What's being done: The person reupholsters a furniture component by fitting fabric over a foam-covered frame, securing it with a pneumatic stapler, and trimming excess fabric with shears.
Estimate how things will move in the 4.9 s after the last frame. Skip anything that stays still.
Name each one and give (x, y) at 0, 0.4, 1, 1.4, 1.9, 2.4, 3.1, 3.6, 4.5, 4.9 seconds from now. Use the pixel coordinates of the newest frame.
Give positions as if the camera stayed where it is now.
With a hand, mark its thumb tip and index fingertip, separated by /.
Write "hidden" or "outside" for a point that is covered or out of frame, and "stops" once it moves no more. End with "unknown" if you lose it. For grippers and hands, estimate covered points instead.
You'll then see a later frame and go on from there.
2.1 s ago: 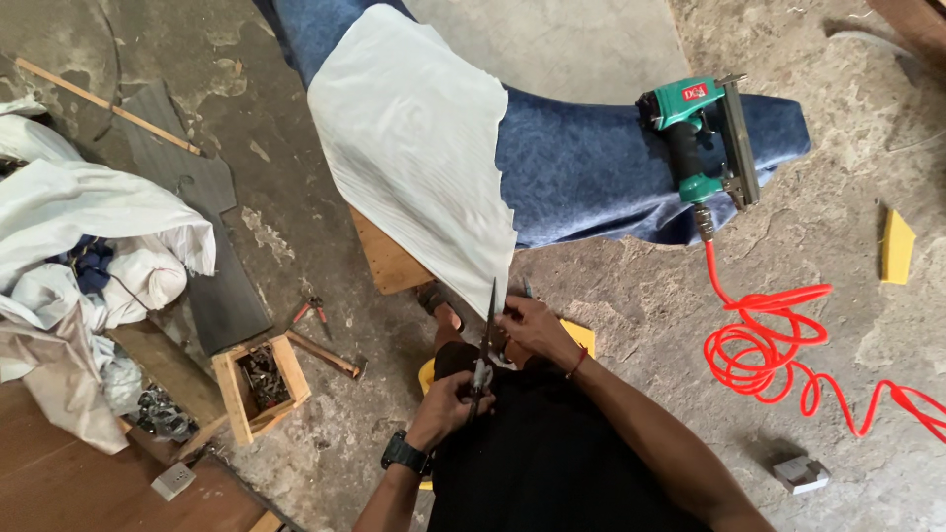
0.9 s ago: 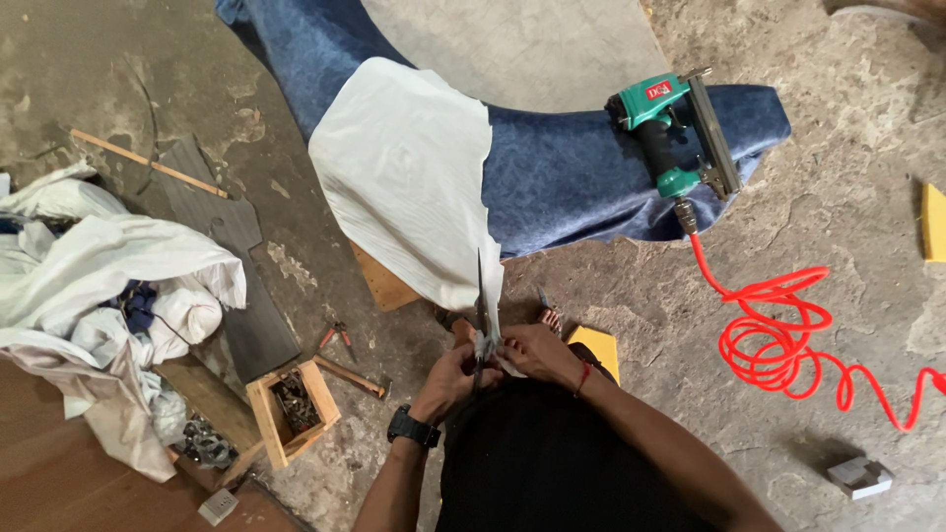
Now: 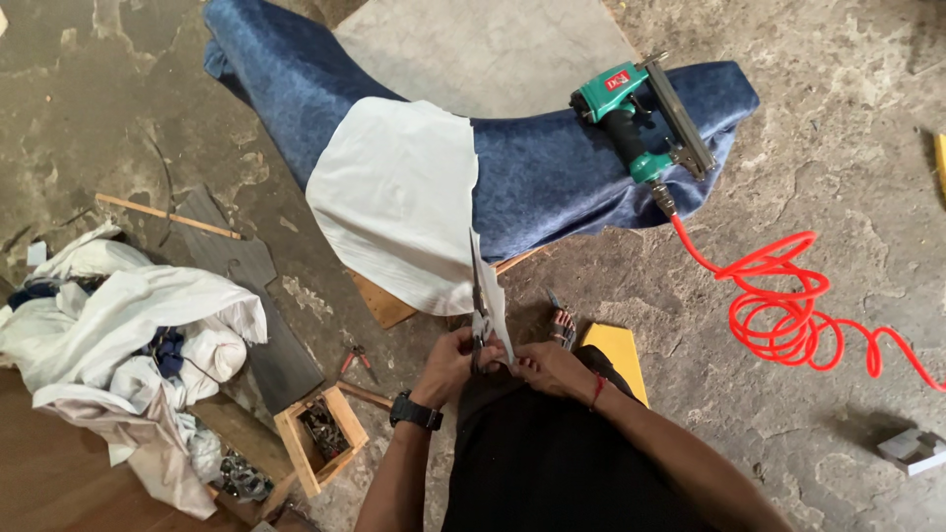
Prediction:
black-handled shears: (477, 315) (476, 309) (474, 288) (471, 285) (477, 277) (475, 264) (480, 260) (479, 260) (475, 235) (476, 229)
beige fabric piece with white backing: (396, 201) (401, 200) (400, 198) (400, 198) (400, 198) (400, 198) (395, 211) (409, 185) (416, 173) (421, 171)
short fabric offcut: (495, 307) (499, 315) (525, 380) (537, 332) (554, 350) (556, 345) hidden hidden hidden hidden
left hand: (497, 350)/(497, 342) (491, 340)/(492, 335) (487, 322)/(487, 317) (486, 319)/(487, 309) (490, 309)/(492, 302) (486, 294)/(489, 292) (495, 285)/(499, 288) (492, 293)/(489, 296) (480, 270)/(483, 270) (479, 264)/(484, 262)
right hand: (513, 369)/(511, 361) (517, 375)/(512, 362) (532, 395)/(534, 387) (552, 361)/(550, 354) (561, 353)/(559, 346) (564, 357)/(563, 348) (498, 204)/(505, 209) (494, 227)/(495, 235) (490, 251)/(490, 258) (492, 262)/(491, 265)

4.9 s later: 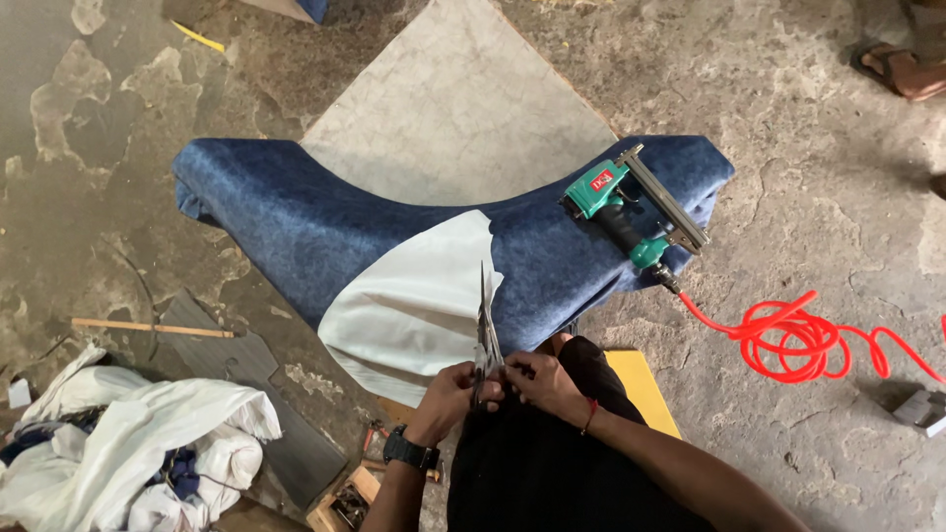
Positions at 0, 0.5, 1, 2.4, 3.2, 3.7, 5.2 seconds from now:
black-handled shears: (482, 347) (484, 345) (479, 349) (324, 267) (397, 480) (316, 402) (5, 400)
beige fabric piece with white backing: (414, 307) (416, 310) (408, 329) (434, 320) (438, 398) (417, 390) (183, 372)
jagged fabric offcut: hidden (501, 335) (500, 351) hidden hidden hidden (580, 472)
left hand: (496, 387)/(498, 378) (495, 383)/(496, 379) (489, 382)/(487, 384) (348, 303)/(331, 302) (433, 491)/(422, 495) (353, 407)/(351, 411) (19, 403)/(13, 391)
right hand: (504, 370)/(502, 369) (511, 392)/(511, 393) (513, 430)/(513, 428) (533, 296)/(535, 279) (463, 276)/(461, 274) (464, 284)/(461, 278) (377, 453)/(367, 428)

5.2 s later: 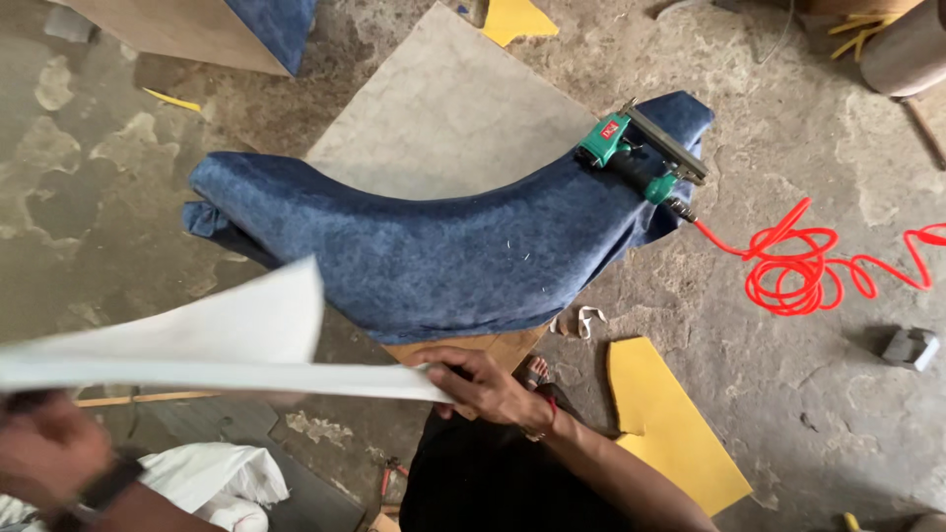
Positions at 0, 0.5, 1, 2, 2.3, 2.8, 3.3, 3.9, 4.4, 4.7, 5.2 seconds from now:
black-handled shears: (22, 399) (444, 125) (319, 250) (201, 287) (387, 409) (513, 511) (523, 466) (522, 459) (519, 458) (516, 449) (513, 453)
beige fabric piece with white backing: (222, 347) (471, 281) (434, 304) (405, 293) (388, 278) (404, 299) (397, 304) stops
left hand: (37, 402)/(31, 391) (469, 154)/(459, 167) (336, 277)/(316, 272) (242, 303)/(230, 297) (414, 425)/(413, 410) outside (540, 505)/(530, 485) (547, 498)/(539, 483) (544, 486)/(537, 470) (540, 480)/(534, 464) (537, 485)/(531, 463)
right hand: (433, 375)/(415, 365) (559, 362)/(555, 376) (536, 310)/(546, 299) (460, 208)/(471, 188) (523, 322)/(524, 333) (522, 411)/(523, 413) (520, 414)/(517, 410) (518, 411)/(515, 406) (519, 421)/(516, 416) stops

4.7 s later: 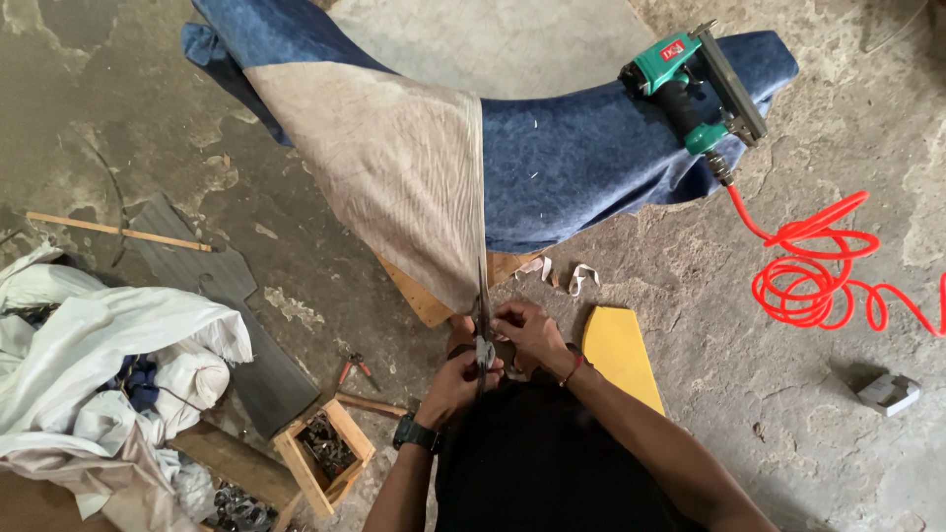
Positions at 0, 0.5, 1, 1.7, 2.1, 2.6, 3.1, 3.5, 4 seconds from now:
black-handled shears: (483, 346) (479, 349) (480, 340) (479, 340) (472, 337) (465, 334) (449, 333) (448, 334) (442, 324)
beige fabric piece with white backing: (392, 170) (392, 171) (391, 172) (397, 171) (397, 179) stops
long thin fabric strip: hidden hidden (492, 311) (494, 308) (492, 321) (489, 325) stops
left hand: (498, 378)/(497, 364) (493, 382)/(494, 363) (496, 373)/(498, 361) (494, 377)/(493, 363) (489, 371)/(487, 357) (475, 368)/(479, 354) (451, 369)/(460, 360) (446, 368)/(453, 362) (442, 358)/(450, 353)
right hand: (494, 321)/(493, 316) (496, 326)/(494, 321) (499, 331)/(498, 330) (502, 336)/(501, 336) (506, 351)/(504, 350) (505, 367)/(504, 369) (487, 388)/(487, 388) (481, 398)/(482, 400) (492, 402)/(493, 401)

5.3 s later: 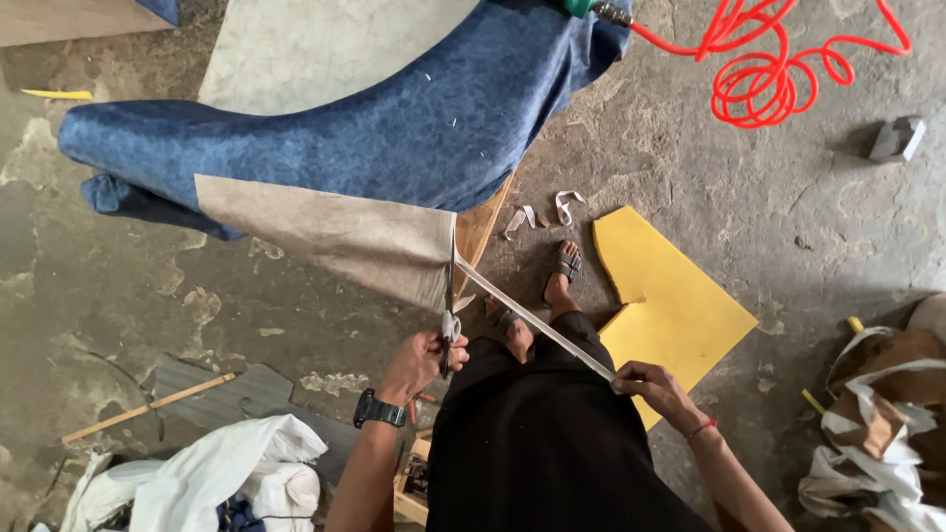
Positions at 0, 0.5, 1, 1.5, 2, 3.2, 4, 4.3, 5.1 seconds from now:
black-handled shears: (448, 318) (446, 312) (441, 304) (443, 305) (449, 323) (542, 92) (321, 13) stops
beige fabric piece with white backing: (355, 236) (354, 235) (344, 235) (345, 240) (336, 243) (336, 243) (336, 243) (322, 222) outside
long thin fabric strip: (537, 322) (537, 326) (534, 324) (550, 327) (615, 286) (593, 249) stops
left hand: (460, 350)/(460, 342) (459, 344)/(457, 341) (454, 336)/(453, 332) (456, 340)/(455, 333) (458, 334)/(458, 324) (491, 239)/(492, 235) (256, 207)/(218, 198) (242, 194)/(232, 209) outside
right hand: (617, 383)/(617, 386) (627, 409)/(628, 416) (630, 413)/(635, 419) (644, 397)/(643, 404) (649, 288)/(679, 273) (527, 92)/(517, 90) (375, 104)/(375, 90) (395, 229)/(400, 194) outside

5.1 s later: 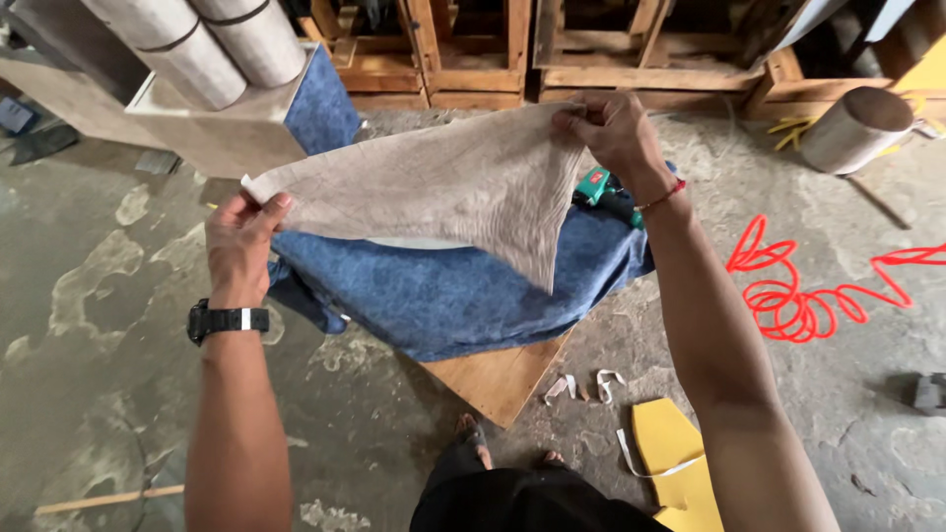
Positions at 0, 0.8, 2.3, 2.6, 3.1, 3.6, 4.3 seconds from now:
beige fabric piece with white backing: (443, 185) (456, 292) (491, 379) (478, 310) (476, 329) (462, 272) (461, 319)
left hand: (288, 197)/(281, 189) (512, 138)/(482, 53) (401, 381)/(409, 352) (387, 326)/(386, 316) (369, 328)/(361, 328) (329, 284)/(329, 289) (353, 341)/(342, 345)
right hand: (556, 117)/(555, 117) (561, 329)/(570, 307) (568, 297)/(569, 288) (509, 247)/(521, 215) (583, 368)/(592, 369) (590, 270)/(593, 273) (581, 332)/(594, 314)

